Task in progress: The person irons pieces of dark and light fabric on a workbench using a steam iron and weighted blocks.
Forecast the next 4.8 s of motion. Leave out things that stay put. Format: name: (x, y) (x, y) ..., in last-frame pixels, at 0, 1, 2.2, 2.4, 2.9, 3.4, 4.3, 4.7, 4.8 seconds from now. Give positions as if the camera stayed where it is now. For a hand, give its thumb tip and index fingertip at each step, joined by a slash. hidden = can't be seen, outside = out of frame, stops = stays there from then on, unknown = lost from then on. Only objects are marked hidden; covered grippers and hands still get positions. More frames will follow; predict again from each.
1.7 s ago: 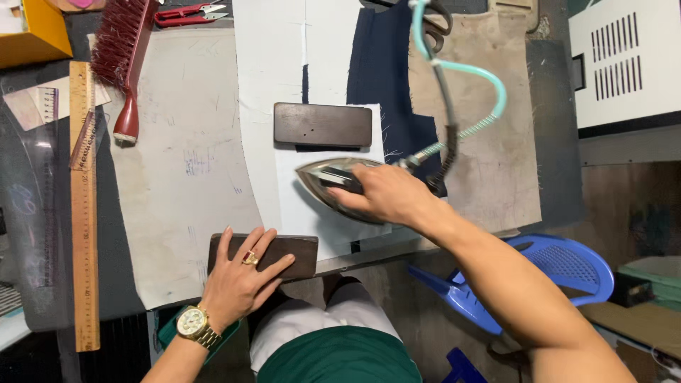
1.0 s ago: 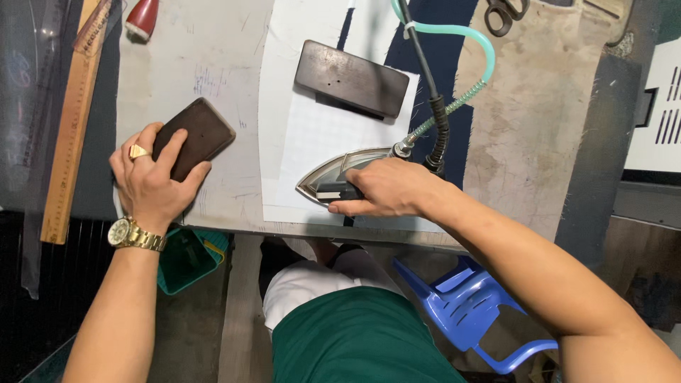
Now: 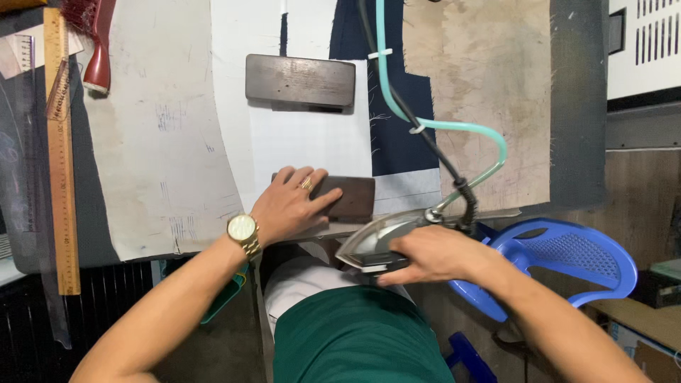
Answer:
steam iron with black handle: (394, 245) (330, 139) (326, 189) (333, 186) (328, 171) (332, 169) (333, 169) (326, 176) (333, 176)
dark brown weight block: (325, 198) (314, 214) (224, 171) (224, 153) stops
left hand: (326, 218)/(340, 191) (322, 235)/(328, 211) (230, 196)/(217, 169) (228, 177)/(217, 149) (225, 176)/(214, 146) stops
right hand: (377, 279)/(408, 263) (306, 139)/(342, 137) (293, 191)/(328, 200) (319, 167)/(346, 184) (320, 149)/(347, 164) (329, 143)/(355, 164) (330, 141)/(353, 165) (316, 153)/(344, 174) (326, 150)/(351, 171)

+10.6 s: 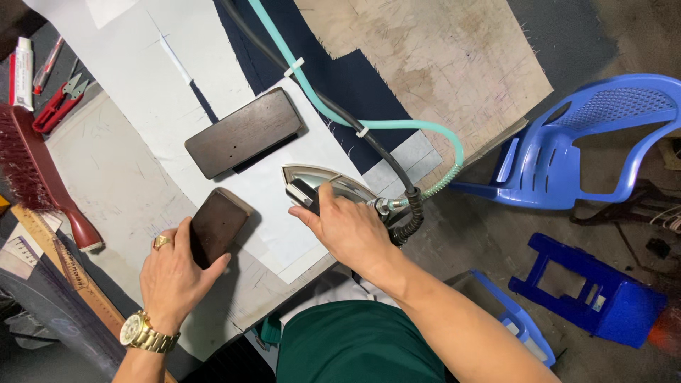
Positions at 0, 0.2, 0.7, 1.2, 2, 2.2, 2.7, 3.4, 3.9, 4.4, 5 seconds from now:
steam iron with black handle: (332, 199) (344, 221) (370, 253) (393, 288) (457, 168) (435, 105) (439, 51) (442, 43) (442, 43) (442, 43) (370, 103)
dark brown weight block: (216, 229) (260, 192) (334, 181) (323, 194) (330, 209) (319, 208) (322, 208) (322, 204) (313, 193) (314, 200) (314, 200)
grey-brown weight block: (244, 133) (244, 133) (244, 133) (244, 133) (244, 133) (244, 133) (244, 133) (244, 133) (244, 133) (239, 136) (214, 160)
left hand: (229, 255)/(190, 218) (266, 225)/(239, 179) (311, 195)/(338, 157) (292, 201)/(342, 179) (322, 226)/(315, 204) (351, 230)/(326, 206) (355, 213)/(323, 200) (347, 211)/(318, 199) (338, 197)/(305, 188) (264, 155)/(258, 116) (236, 176)/(231, 144)
right hand: (294, 214)/(329, 205) (310, 240)/(346, 232) (331, 267)/(361, 252) (361, 309)/(381, 279) (444, 147)/(465, 160) (420, 71)/(451, 89) outside/(447, 24) (372, 217)/(375, 210) (371, 218)/(376, 210) (429, 38)/(449, 7) (357, 63)/(376, 65)

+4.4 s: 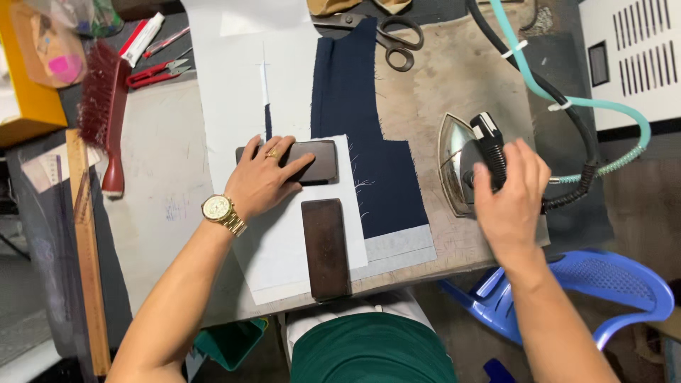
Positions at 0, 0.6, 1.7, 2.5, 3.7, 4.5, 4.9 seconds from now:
steam iron with black handle: (477, 170) (404, 190) (339, 152) (343, 153) (390, 120) (481, 124) (482, 126)
grey-brown weight block: (287, 163) (258, 173) (256, 167) (256, 169) (331, 142) (371, 123) (339, 133)
left hand: (299, 187)/(311, 156) (268, 193)/(279, 167) (267, 189)/(276, 164) (267, 190)/(277, 165) (351, 167)/(323, 133) (384, 158)/(357, 121) (347, 150)/(323, 130)
right hand: (471, 167)/(494, 153) (409, 158)/(422, 164) (329, 126)/(359, 142) (336, 122)/(367, 138) (379, 78)/(406, 95) (486, 77)/(498, 98) (484, 79)/(498, 107)

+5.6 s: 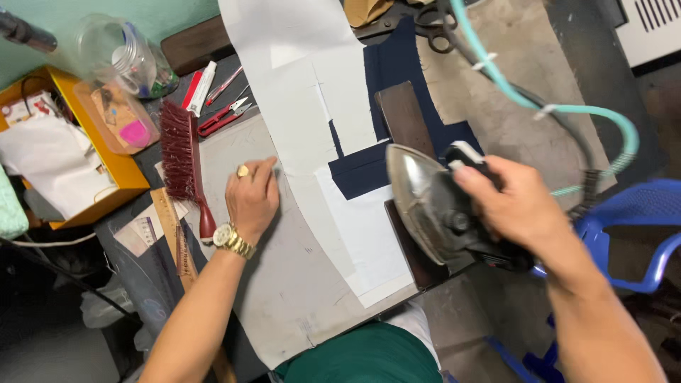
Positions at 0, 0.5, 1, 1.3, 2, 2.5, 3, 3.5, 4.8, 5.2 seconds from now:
steam iron with black handle: (447, 207) (335, 189) (301, 195) (283, 166) (289, 239) (343, 191) (319, 188) (309, 175) (336, 206) (326, 196)
left hand: (273, 175)/(278, 164) (263, 236)/(270, 226) (254, 235)/(261, 228) (239, 236)/(242, 225) (223, 241)/(234, 234) (231, 238)/(239, 229) (202, 204)/(214, 197) (195, 199)/(209, 193) (196, 210)/(208, 204) (190, 200)/(203, 195)
right hand: (458, 172)/(468, 192) (303, 175)/(333, 188) (280, 176)/(310, 191) (256, 154)/(282, 167) (262, 229)/(285, 230) (319, 176)/(333, 191) (289, 165)/(306, 183) (280, 147)/(295, 167) (302, 188)/(318, 203) (291, 173)/(306, 193)

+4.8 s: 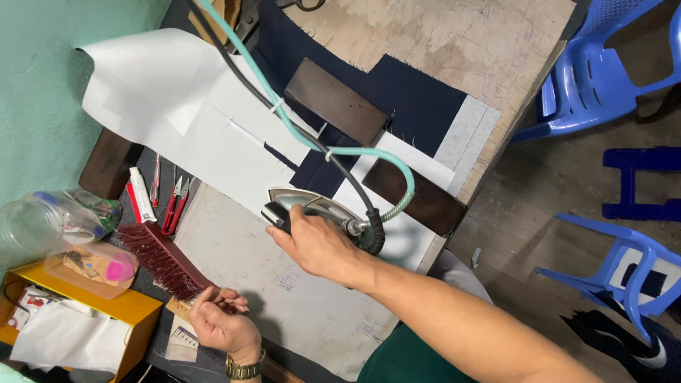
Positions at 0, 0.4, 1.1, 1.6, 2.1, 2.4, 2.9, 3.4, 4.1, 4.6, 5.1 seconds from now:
steam iron with black handle: (314, 221) (299, 219) (267, 211) (273, 248) (290, 285) (258, 231) (446, 3) (449, 11) outside stops
dark brown weight block: (415, 196) (415, 196) (415, 196) (415, 196) (402, 194) (418, 206) (410, 211) (410, 211) (410, 211) (410, 211) hidden
grey-brown weight block: (336, 102) (336, 102) (336, 102) (336, 102) (336, 102) (336, 102) (330, 103) (280, 196) (234, 191) (228, 191) (228, 191)
left hand: (203, 304)/(211, 289) (192, 299)/(202, 285) (185, 330)/(196, 314) (432, 263)/(412, 245) (462, 177)/(414, 165) (468, 198)/(458, 194) (362, 107)/(323, 104) (309, 190)/(276, 197) (244, 211)/(217, 191) (243, 349)/(234, 345) (232, 339)/(215, 351)
right hand: (270, 229)/(298, 228) (253, 223)/(281, 227) (219, 206)/(251, 209) (225, 252)/(254, 249) (240, 306)/(267, 291) (217, 212)/(245, 211) outside outside outside (353, 37)/(349, 13) (120, 272)/(125, 265)

